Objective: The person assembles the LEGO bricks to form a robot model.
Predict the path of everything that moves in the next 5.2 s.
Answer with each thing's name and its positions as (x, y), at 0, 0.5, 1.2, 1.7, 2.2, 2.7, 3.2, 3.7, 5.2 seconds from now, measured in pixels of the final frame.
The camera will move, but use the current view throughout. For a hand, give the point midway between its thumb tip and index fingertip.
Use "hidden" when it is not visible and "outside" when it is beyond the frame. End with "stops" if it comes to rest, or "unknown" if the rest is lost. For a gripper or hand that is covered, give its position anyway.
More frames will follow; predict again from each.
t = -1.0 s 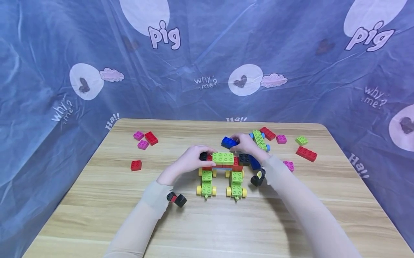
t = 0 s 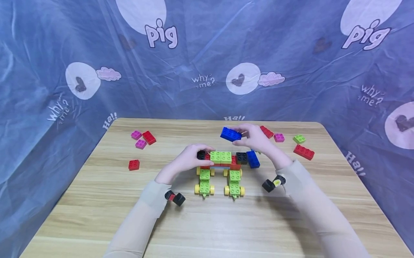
blue rectangular LEGO brick: (231, 135) (223, 142) (221, 151) stops
right hand: (236, 136) (228, 144) (226, 153) (226, 154) (222, 152) (219, 153) stops

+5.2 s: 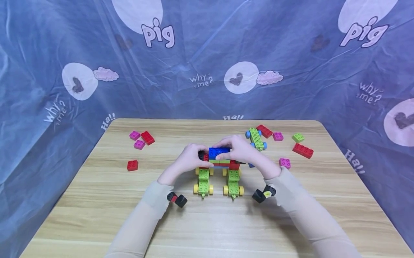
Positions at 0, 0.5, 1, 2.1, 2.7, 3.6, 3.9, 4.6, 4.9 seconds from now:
blue rectangular LEGO brick: (252, 166) (252, 166) (252, 166) (252, 166) (252, 166) (250, 157) stops
right hand: (217, 154) (218, 154) (220, 151) (253, 144) (258, 154) (256, 158) (255, 158) (251, 160) (251, 160)

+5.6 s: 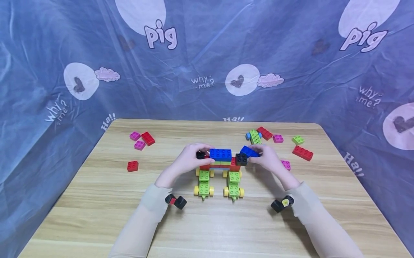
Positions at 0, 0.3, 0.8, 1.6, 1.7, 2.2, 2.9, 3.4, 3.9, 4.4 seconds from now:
blue rectangular LEGO brick: (250, 152) (251, 146) (242, 138) (224, 143) (223, 144) (221, 148) stops
right hand: (254, 153) (255, 146) (246, 138) (227, 143) (226, 144) (224, 148) (223, 150) stops

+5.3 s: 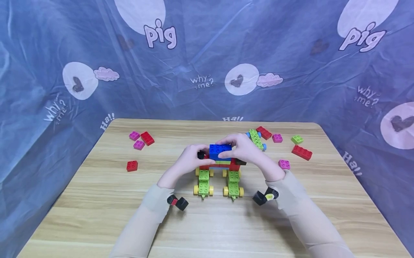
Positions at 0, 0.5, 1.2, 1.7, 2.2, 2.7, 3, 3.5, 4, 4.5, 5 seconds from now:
left hand: (219, 158) (219, 158) (218, 159) (218, 158) (217, 156) (207, 149) (192, 140) (165, 135) (148, 133) (152, 135) (153, 139)

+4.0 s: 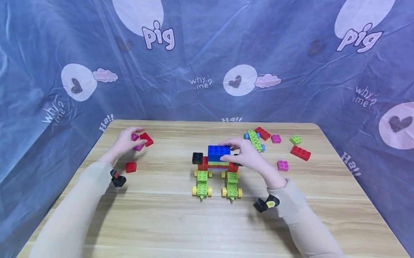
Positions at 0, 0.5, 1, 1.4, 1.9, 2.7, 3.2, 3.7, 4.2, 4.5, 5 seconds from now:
red rectangular LEGO brick: (147, 139) (146, 139) (147, 139) (147, 140) (148, 140) (152, 139) (153, 140) (153, 140) (155, 139) (161, 134) (178, 130)
left hand: (147, 134) (150, 136) (152, 140) (151, 140) (153, 140) (158, 140) (155, 141) (157, 142) (160, 140) (166, 136) (186, 132)

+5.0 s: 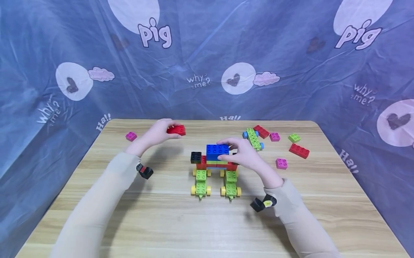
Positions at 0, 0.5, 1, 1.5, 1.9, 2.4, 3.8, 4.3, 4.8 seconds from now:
red rectangular LEGO brick: (176, 130) (191, 132) (200, 141) (204, 146) (205, 145) stops
left hand: (184, 131) (200, 134) (211, 141) (215, 146) (216, 147) stops

